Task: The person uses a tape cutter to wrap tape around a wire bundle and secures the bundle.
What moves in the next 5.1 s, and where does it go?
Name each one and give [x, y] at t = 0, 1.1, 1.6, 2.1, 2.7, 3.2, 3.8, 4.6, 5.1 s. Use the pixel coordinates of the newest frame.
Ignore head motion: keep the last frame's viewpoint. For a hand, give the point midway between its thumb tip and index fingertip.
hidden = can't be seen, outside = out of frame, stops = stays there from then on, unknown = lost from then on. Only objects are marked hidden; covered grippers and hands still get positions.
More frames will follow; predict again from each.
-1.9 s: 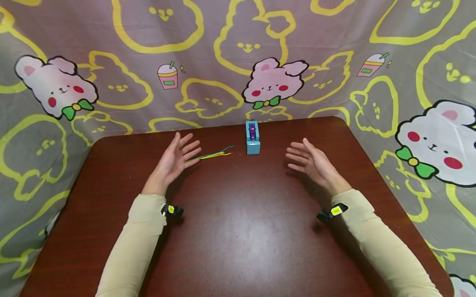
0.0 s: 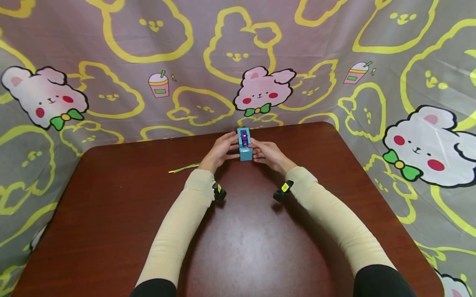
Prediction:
right hand: [249, 143] [246, 148] [246, 147] [246, 146] [246, 145] [246, 147] [246, 149] [248, 153] [249, 156]

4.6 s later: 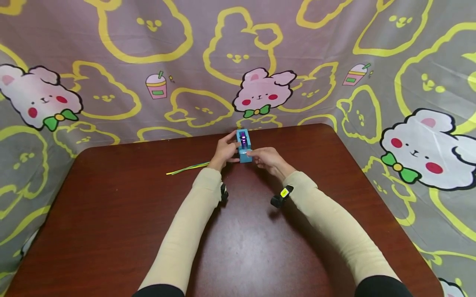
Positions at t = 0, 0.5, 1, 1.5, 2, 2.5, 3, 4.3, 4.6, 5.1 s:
clear tape strip: [246, 150] [246, 151] [247, 153] [248, 155] [249, 157] [249, 159] [250, 161] [251, 166] stops
right hand: [248, 155] [248, 157] [249, 159] [250, 162] [251, 166] [251, 170] [252, 174] [254, 183] [254, 184] [255, 188]

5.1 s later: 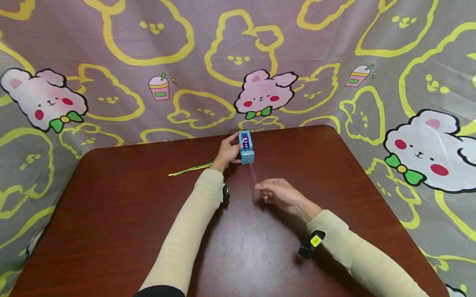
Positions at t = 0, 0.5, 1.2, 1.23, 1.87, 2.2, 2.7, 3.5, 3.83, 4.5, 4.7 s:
left hand: [239, 137] [239, 137] [239, 137] [239, 137] [239, 137] [239, 137] [239, 137] [221, 148] [192, 157] [189, 165] [189, 167]
right hand: [256, 189] [257, 192] [257, 196] [257, 197] [257, 201] [257, 205] stops

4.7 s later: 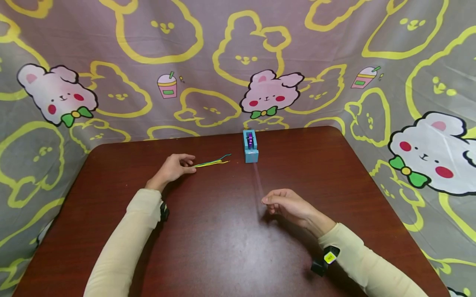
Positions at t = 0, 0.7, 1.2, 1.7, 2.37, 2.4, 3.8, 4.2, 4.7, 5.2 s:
yellow and green wire bundle: [204, 165] [205, 165] [203, 164] [204, 164] [202, 164] [202, 164] [208, 168] [225, 174] [244, 181] [257, 188]
left hand: [195, 164] [195, 168] [194, 168] [194, 168] [192, 169] [192, 168] [200, 170] [216, 176] [235, 183] [247, 190]

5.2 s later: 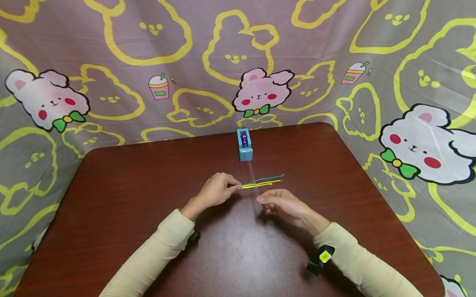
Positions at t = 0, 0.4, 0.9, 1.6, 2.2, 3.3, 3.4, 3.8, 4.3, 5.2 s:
yellow and green wire bundle: [251, 186] [255, 190] [256, 193] [258, 193] [258, 194] [257, 195] [257, 195] [257, 194] [256, 196] [254, 197]
left hand: [242, 188] [245, 193] [246, 197] stops
right hand: [258, 202] [257, 205] [258, 205] [257, 202] [256, 198] [255, 198] [255, 198] [260, 186] [261, 199] [263, 202]

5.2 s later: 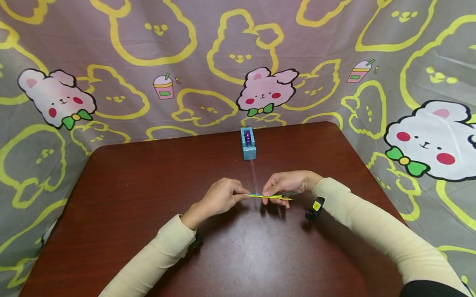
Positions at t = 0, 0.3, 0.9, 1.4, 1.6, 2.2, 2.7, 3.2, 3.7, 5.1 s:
yellow and green wire bundle: [257, 196] [257, 195] [260, 192] [261, 191] [260, 192] [259, 190] [258, 189] [258, 189] [259, 189] [259, 185]
left hand: [250, 198] [249, 197] [248, 191] [251, 194] [251, 197] [250, 193] [249, 191] [249, 190] [251, 190] [253, 188]
right hand: [266, 201] [266, 200] [265, 197] [266, 193] [267, 192] [263, 194] [265, 188] [265, 194] [266, 195] [269, 181]

